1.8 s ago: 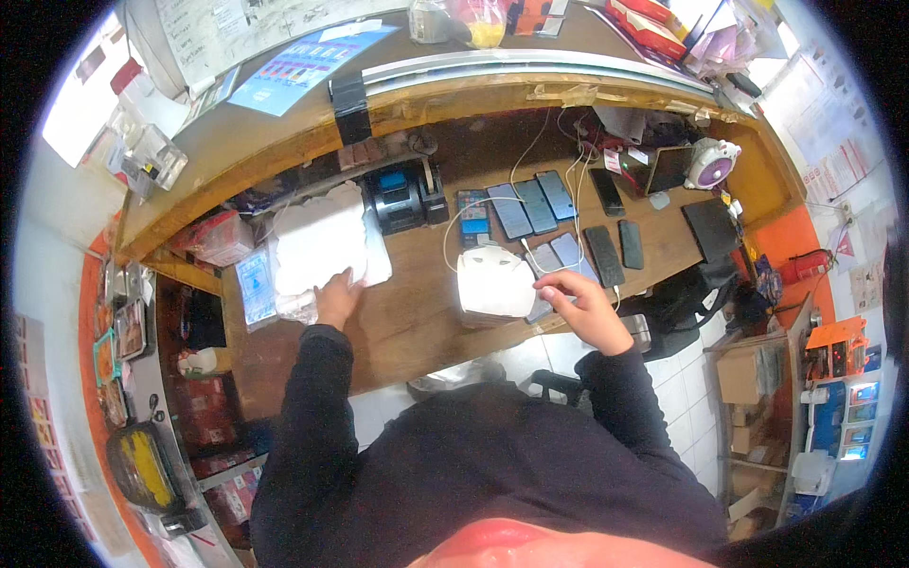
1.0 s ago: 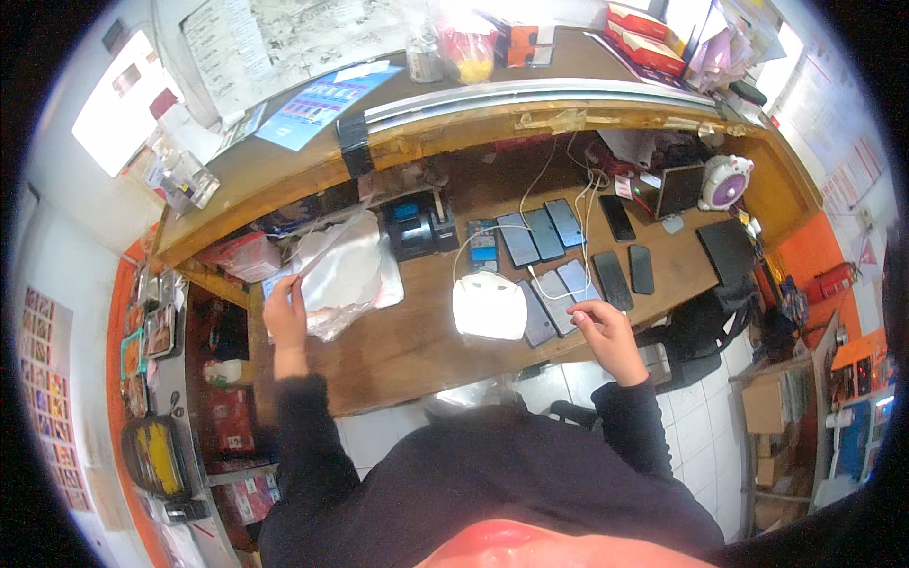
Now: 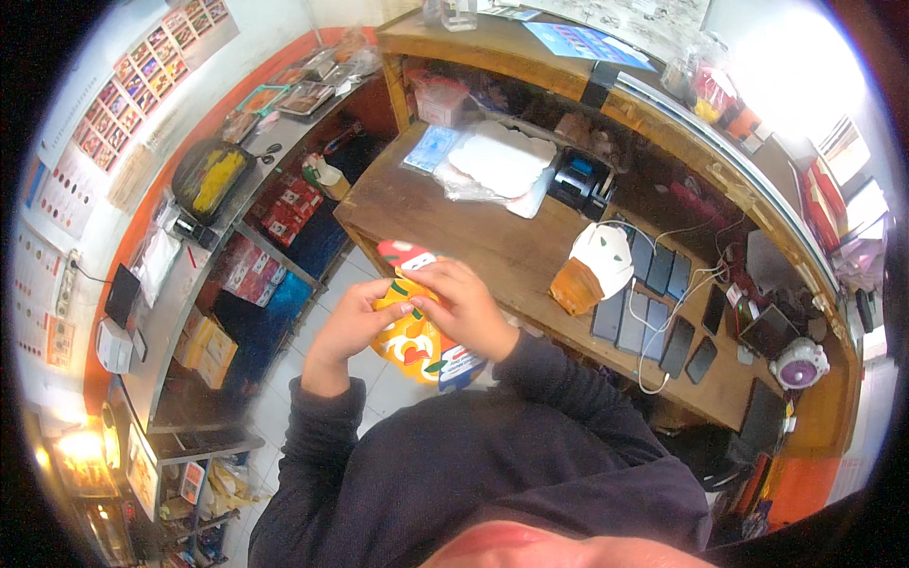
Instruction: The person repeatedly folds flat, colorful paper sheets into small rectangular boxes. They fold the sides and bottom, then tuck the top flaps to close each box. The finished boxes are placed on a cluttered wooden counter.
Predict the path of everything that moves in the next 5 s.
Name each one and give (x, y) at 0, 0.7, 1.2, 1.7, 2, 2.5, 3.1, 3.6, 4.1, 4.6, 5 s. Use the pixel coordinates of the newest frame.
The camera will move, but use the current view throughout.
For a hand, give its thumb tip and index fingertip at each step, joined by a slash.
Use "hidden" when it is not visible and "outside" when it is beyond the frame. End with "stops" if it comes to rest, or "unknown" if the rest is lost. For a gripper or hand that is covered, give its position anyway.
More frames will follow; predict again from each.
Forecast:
colorful folding paper box: (422, 327) (369, 389) (349, 411) (376, 356) (369, 381) (375, 382) (373, 361) (380, 344) (386, 358) (412, 334) (385, 378)
left hand: (410, 308)/(415, 298) (366, 360)/(381, 335) (349, 395)/(367, 367) (351, 391)/(363, 375) (370, 382)/(376, 366) (385, 384)/(378, 375) (380, 364)/(386, 341) (387, 367)/(398, 343) (410, 385)/(406, 347) (377, 396)/(384, 363) (383, 357)/(386, 353)
right hand: (418, 301)/(411, 271) (410, 360)/(390, 350) (381, 420)/(364, 369) (417, 344)/(423, 299) (375, 384)/(365, 360) (383, 385)/(367, 366) (397, 388)/(404, 380) (415, 370)/(431, 374) (399, 383)/(411, 327) (429, 342)/(476, 270) (396, 376)/(396, 346)

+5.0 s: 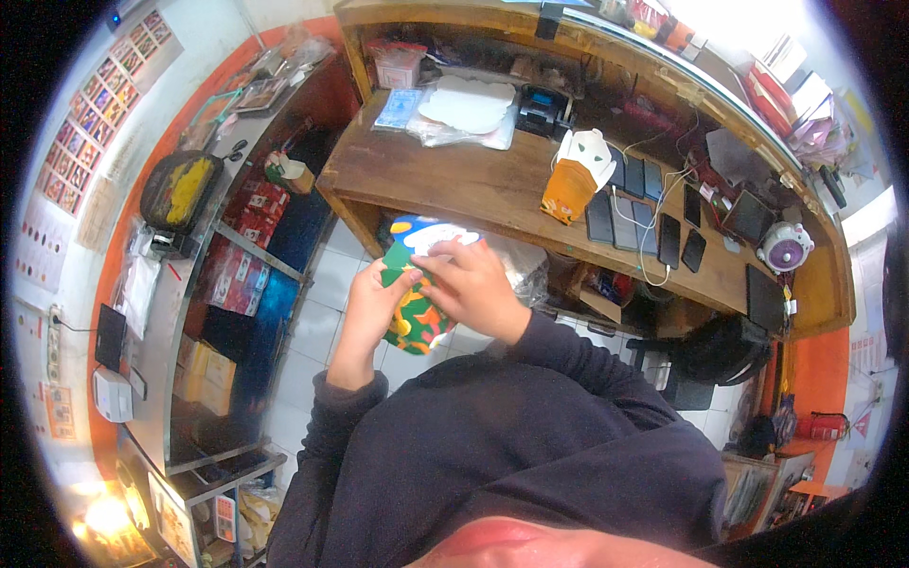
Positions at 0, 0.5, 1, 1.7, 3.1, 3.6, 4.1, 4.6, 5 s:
colorful folding paper box: (420, 291) (418, 312) (411, 292) (421, 303) (476, 290) (477, 292) (464, 252) stops
left hand: (415, 268)/(414, 270) (417, 266)/(407, 286) (408, 288)/(413, 269) (411, 301)/(418, 278) (476, 276)/(479, 267) (442, 236)/(448, 253) (475, 260)/(475, 247) (474, 261)/(475, 244) (484, 275)/(482, 255)
right hand: (432, 284)/(428, 250) (419, 298)/(419, 282) (446, 272)/(432, 253) (461, 300)/(446, 296) (482, 279)/(480, 256) (497, 273)/(490, 257) (484, 274)/(490, 270) (491, 259)/(504, 271) (489, 267)/(512, 227)

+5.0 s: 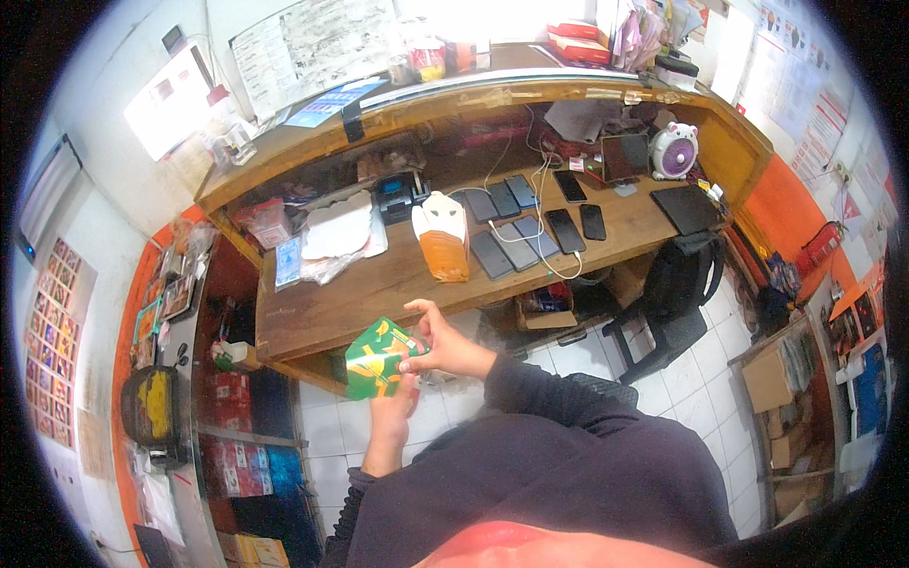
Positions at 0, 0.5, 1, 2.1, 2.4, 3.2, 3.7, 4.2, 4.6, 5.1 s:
colorful folding paper box: (382, 359) (395, 363) (399, 335) (477, 178) (432, 197) (445, 216) (449, 215) (462, 228) (457, 223) (458, 221)
stack of nested paper boxes: (443, 247) (443, 247) (443, 247) (443, 247) (441, 258) (451, 250) (457, 252) (471, 270) (466, 264) (462, 255)
left hand: (403, 371)/(395, 356) (421, 380)/(405, 352) (422, 387)/(394, 340) (438, 246)/(412, 211) (429, 239)/(427, 228) (429, 230)/(420, 215) (434, 233)/(427, 219) (454, 277)/(437, 240) stops
right hand: (402, 363)/(404, 321) (419, 393)/(398, 319) (433, 378)/(424, 294) (475, 224)/(492, 168) (449, 230)/(447, 178) (455, 263)/(466, 210) (453, 246)/(451, 244) (462, 265)/(459, 261) (451, 260)/(454, 259) (450, 254)/(456, 262)

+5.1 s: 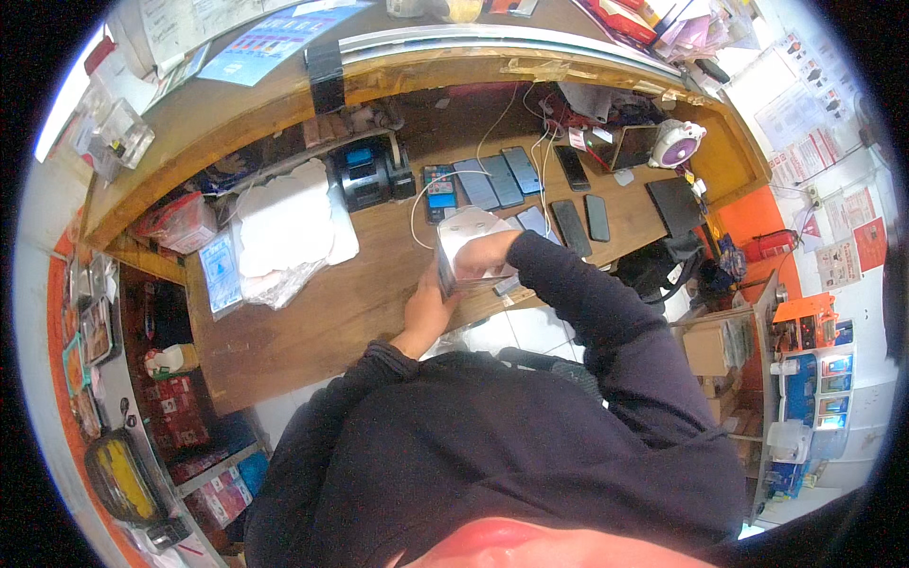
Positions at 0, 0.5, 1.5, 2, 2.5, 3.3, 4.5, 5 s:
colorful folding paper box: (472, 234) (473, 253) (487, 247) stops
colorful folding paper box: (283, 219) (283, 219) (290, 225) (371, 351) (423, 440) (590, 446) (654, 361) (633, 349)
black plastic stool: (551, 369) (551, 369) (551, 369) (551, 369) (551, 369) (551, 369) (527, 385) (519, 392)
left hand: (455, 296)/(431, 255) (362, 258)/(346, 236) (268, 280)/(266, 272) (355, 409)/(337, 390) (395, 419)/(377, 427) (453, 426)/(453, 420) (538, 357)/(514, 351) (548, 388)/(534, 369)
right hand: (457, 275)/(459, 279) (465, 257)/(465, 255) (477, 263)/(471, 235) (370, 306)/(352, 272) (404, 421)/(379, 415) (617, 441)/(618, 434) (673, 354)/(671, 350) (651, 339)/(647, 336)

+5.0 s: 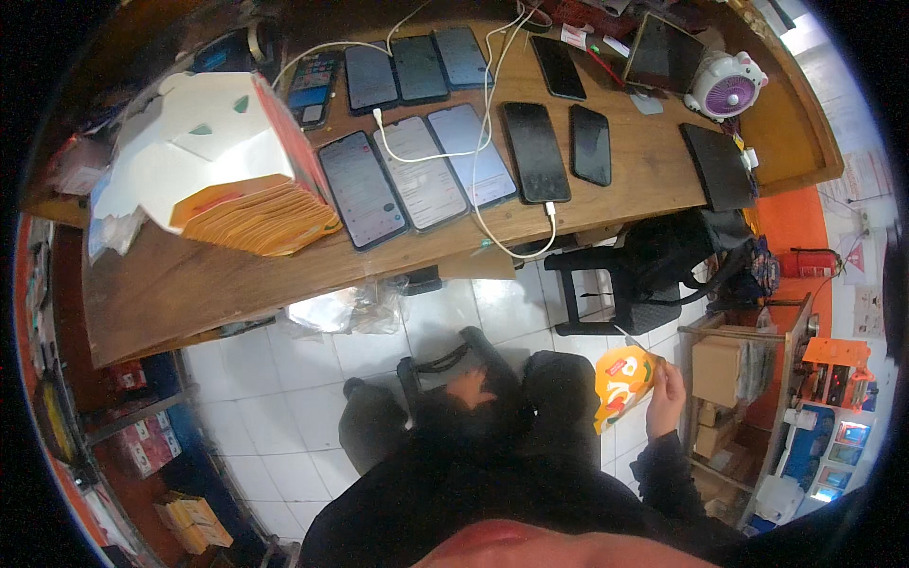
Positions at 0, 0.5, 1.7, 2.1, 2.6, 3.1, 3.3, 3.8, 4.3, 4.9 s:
colorful folding paper box: (623, 381) (525, 338) (493, 422) (484, 424) (461, 382) (463, 420) (470, 407) (447, 372) (441, 385) (449, 399)
black plastic stool: (462, 390) (454, 387) hidden (571, 553) stops
left hand: (495, 397)/(483, 366) (476, 392)/(478, 364) (482, 402)/(481, 360) (489, 423)/(487, 383) (453, 407)/(449, 383) (469, 407)/(451, 391) (442, 399)/(429, 377) (461, 389)/(454, 358) (456, 404)/(448, 368) (474, 420)/(459, 375)
right hand: (657, 370)/(652, 363) (572, 326)/(573, 317) (546, 385)/(533, 387) (530, 441)/(506, 400) (512, 356)/(523, 313) (481, 411)/(465, 398) (495, 398)/(484, 394) (479, 386)/(491, 385) (479, 390)/(497, 388) (472, 425)/(462, 369)

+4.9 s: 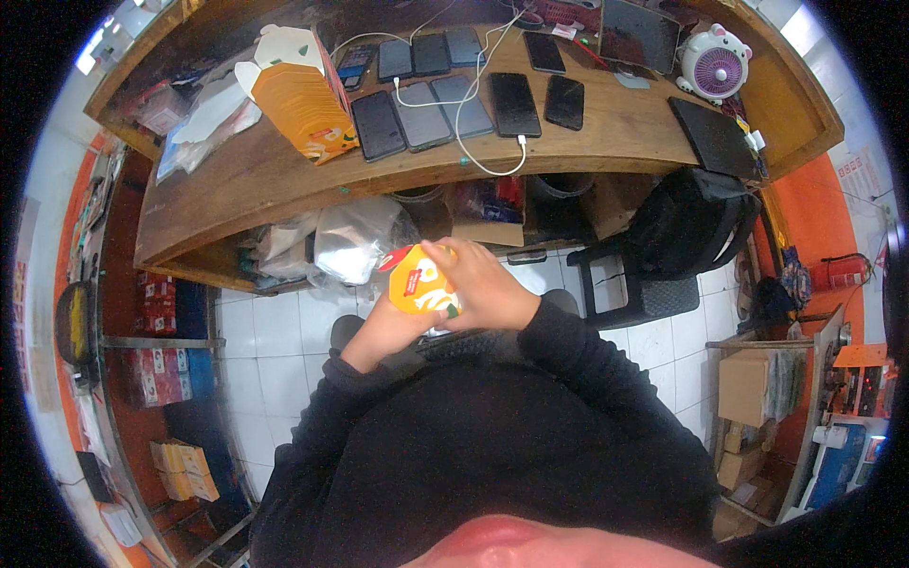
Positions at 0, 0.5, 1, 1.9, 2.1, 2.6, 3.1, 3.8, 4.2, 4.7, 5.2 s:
colorful folding paper box: (419, 281) (434, 249) (410, 301) (427, 298) (415, 301) (436, 293) (416, 294) (413, 254) (414, 255) (419, 273) (432, 251)
left hand: (441, 309)/(434, 267) (419, 292)/(418, 278) (418, 267)/(419, 274) (417, 287)/(425, 266) (411, 288)/(421, 268) (414, 304)/(423, 282) (402, 265)/(407, 281) (419, 275)/(422, 253) (424, 278)/(426, 258) (439, 312)/(426, 270) (420, 335)/(366, 252)
right hand: (441, 321)/(428, 240) (469, 242)/(503, 202) (426, 294)/(419, 258) (463, 285)/(441, 274) (461, 300)/(443, 288) (457, 327)/(431, 296) (421, 305)/(415, 271) (440, 288)/(446, 277) (443, 268)/(460, 261) (434, 310)/(452, 221) (452, 300)/(467, 202)

